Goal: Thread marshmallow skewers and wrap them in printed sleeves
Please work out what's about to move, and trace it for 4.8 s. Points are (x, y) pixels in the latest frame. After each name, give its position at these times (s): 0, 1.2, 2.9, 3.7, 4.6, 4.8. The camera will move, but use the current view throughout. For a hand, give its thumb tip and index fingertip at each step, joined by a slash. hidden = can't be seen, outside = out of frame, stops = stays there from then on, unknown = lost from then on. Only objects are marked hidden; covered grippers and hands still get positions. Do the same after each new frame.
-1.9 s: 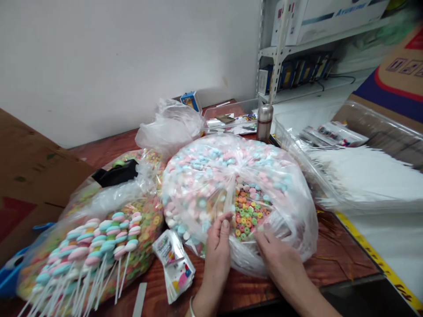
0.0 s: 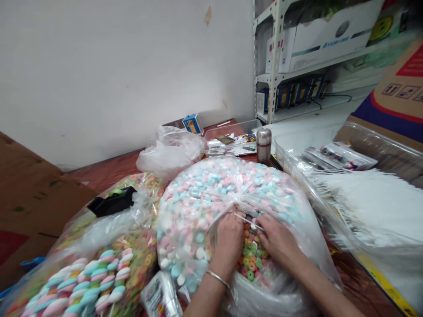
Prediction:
white skewer stick: (249, 221) (261, 239) (260, 270) (267, 254) (263, 267) (268, 271)
white marshmallow: hidden (246, 229) (255, 262) (260, 254) (258, 263) (263, 267)
left hand: (241, 222)/(246, 217) (248, 229)/(247, 224) (253, 272)/(257, 256) (232, 241)/(240, 240) (242, 250)/(245, 254) (240, 246)/(245, 250)
right hand: (261, 231)/(255, 228) (271, 255)/(260, 237) (262, 271)/(253, 273) (272, 265)/(270, 263) (277, 278)/(269, 277) (283, 283)/(273, 283)

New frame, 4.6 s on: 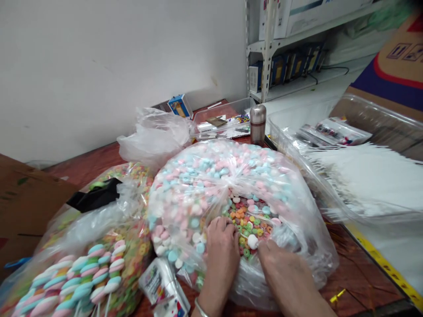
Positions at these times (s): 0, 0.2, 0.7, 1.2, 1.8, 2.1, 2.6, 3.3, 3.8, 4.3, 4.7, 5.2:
white skewer stick: (258, 245) (263, 248) (269, 238) (262, 237) (263, 240) (254, 237) (254, 226) (262, 186) (264, 183) (279, 171) (282, 172) (282, 174)
white marshmallow: (252, 241) (258, 245) (265, 235) (257, 234) (258, 237) (249, 231) (252, 224) (258, 183) (261, 179) (276, 167) (280, 170) (280, 171)
green candy ring: hidden hidden hidden hidden (243, 227) (244, 222) (249, 219) (255, 177) (259, 173) (273, 161) (279, 163) (278, 163)
left hand: (237, 231)/(240, 235) (235, 228)/(240, 231) (234, 233)/(240, 232) (236, 228)/(243, 224) (243, 229)/(245, 224) (242, 227)/(244, 221) (246, 225)/(249, 214) (240, 194)/(242, 192) (242, 189)/(244, 193) (240, 187)/(244, 187) (252, 183)/(256, 179) (259, 191)/(268, 182)
right hand: (272, 254)/(263, 253) (277, 258)/(268, 258) (287, 250)/(276, 249) (276, 246)/(269, 249) (272, 247)/(269, 255) (263, 248)/(248, 236) (255, 226)/(251, 238) (261, 187)/(251, 186) (265, 184)/(254, 182) (277, 172)/(267, 169) (282, 173)/(270, 172) (281, 174)/(269, 174)

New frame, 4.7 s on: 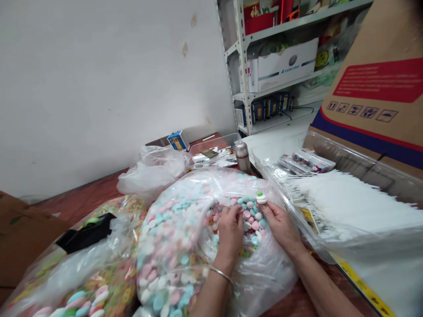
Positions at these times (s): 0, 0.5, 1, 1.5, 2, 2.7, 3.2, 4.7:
white skewer stick: (264, 203) (264, 204) (264, 243) (260, 310) outside (246, 307) (262, 261) (264, 263)
white marshmallow: (262, 200) (262, 201) (260, 238) (256, 304) outside (242, 302) (259, 257) (262, 260)
green candy ring: (260, 194) (259, 194) (256, 230) (247, 290) (241, 316) (239, 294) (254, 252) (257, 253)
pink and white marshmallow: hidden hidden (250, 245) (230, 277) (228, 279) (236, 287) (248, 247) (252, 246)
left hand: (240, 213)/(244, 210) (247, 222)/(254, 212) (252, 248)/(254, 241) (235, 283)/(232, 274) (233, 287)/(231, 272) (235, 298)/(237, 282) (230, 246)/(236, 242) (234, 242)/(237, 245)
right hand: (262, 204)/(255, 202) (262, 205)/(254, 204) (254, 251)/(249, 241) outside outside (245, 313)/outside (268, 269)/(271, 279) (267, 269)/(265, 286)

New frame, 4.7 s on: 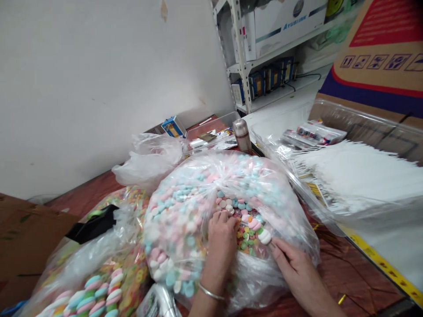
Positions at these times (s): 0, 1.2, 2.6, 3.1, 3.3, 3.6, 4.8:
white skewer stick: (268, 240) (263, 248) (255, 250) (250, 256) (247, 259) (250, 225) (250, 214)
white marshmallow: (265, 237) (260, 245) (252, 247) (247, 252) (245, 255) (246, 223) (246, 211)
green candy ring: (260, 231) (255, 239) (247, 241) (245, 230) (244, 224) (243, 219) (242, 207)
pink and white marshmallow: (254, 225) (249, 234) (244, 236) (241, 244) (240, 249) (240, 215) (238, 202)
orange candy ring: hidden hidden (233, 230) (234, 220) (235, 214) (235, 210) (233, 199)
left hand: (237, 223)/(240, 225) (227, 231)/(230, 228) (236, 234)/(235, 236) (224, 237)/(237, 247) (226, 239)/(244, 247) (228, 219)/(237, 211) (244, 221)/(241, 225)
right hand: (271, 246)/(269, 260) (267, 254)/(265, 265) (260, 259)/(248, 249) unknown

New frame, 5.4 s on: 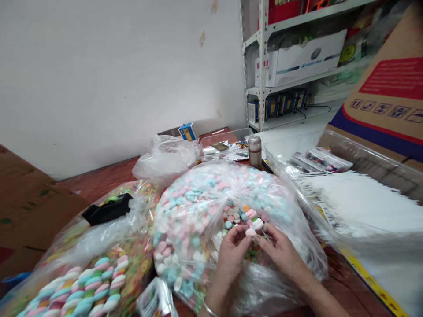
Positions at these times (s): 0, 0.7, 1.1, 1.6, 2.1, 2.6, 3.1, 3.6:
white skewer stick: (260, 228) (264, 260) (254, 263) (257, 274) (259, 269) (259, 266) (259, 268) (260, 269)
white marshmallow: (258, 225) (262, 256) (251, 259) (255, 271) (257, 266) (257, 263) (257, 265) (258, 266)
green candy ring: (254, 219) (256, 251) (247, 254) (250, 256) (253, 259) stops
pink and white marshmallow: (251, 214) (251, 244) (243, 249) (251, 261) (249, 251) stops
orange candy ring: (247, 209) (245, 238) (238, 241) (240, 242) stops
pink and white marshmallow: (251, 232) (234, 224) (229, 216) (242, 224) (225, 219) (233, 224) (233, 226) (235, 227)
left hand: (254, 236)/(251, 228) (237, 223)/(234, 219) (230, 213)/(229, 215) (243, 223)/(239, 223) (227, 221)/(223, 215) (236, 229)/(232, 220) (238, 230)/(232, 224) (240, 232)/(235, 223)
right hand: (258, 236)/(257, 237) (267, 269)/(258, 265) (265, 284)/(253, 271) (261, 284)/(249, 279) (259, 283)/(250, 285) (260, 273)/(253, 288) (260, 273)/(255, 292) (260, 271)/(257, 290)

